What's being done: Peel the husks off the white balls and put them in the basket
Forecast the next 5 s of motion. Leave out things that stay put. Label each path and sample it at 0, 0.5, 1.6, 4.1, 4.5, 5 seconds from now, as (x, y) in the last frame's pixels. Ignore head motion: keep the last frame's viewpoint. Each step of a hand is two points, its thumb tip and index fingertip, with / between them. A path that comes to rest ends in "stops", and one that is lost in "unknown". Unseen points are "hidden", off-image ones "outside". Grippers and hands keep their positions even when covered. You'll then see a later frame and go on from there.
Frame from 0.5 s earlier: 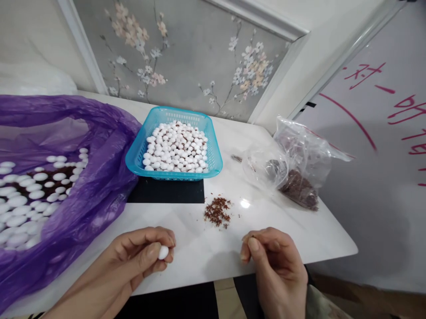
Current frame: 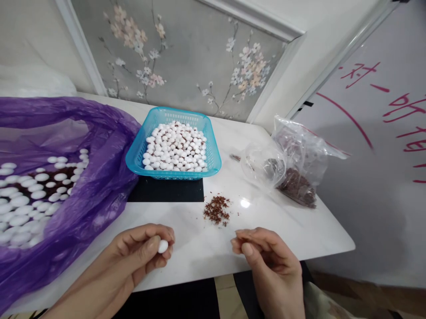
small white ball: (162, 246) (173, 241) (155, 251) hidden hidden hidden
purple plastic bag of white balls: (48, 188) (48, 188) (48, 188) (19, 220) outside (10, 222)
left hand: (166, 237)/(168, 236) (171, 238)/(178, 231) (157, 248)/(158, 242) unknown
right hand: (245, 244)/(247, 240) (196, 266)/(199, 262) (160, 260)/(157, 267) outside outside outside

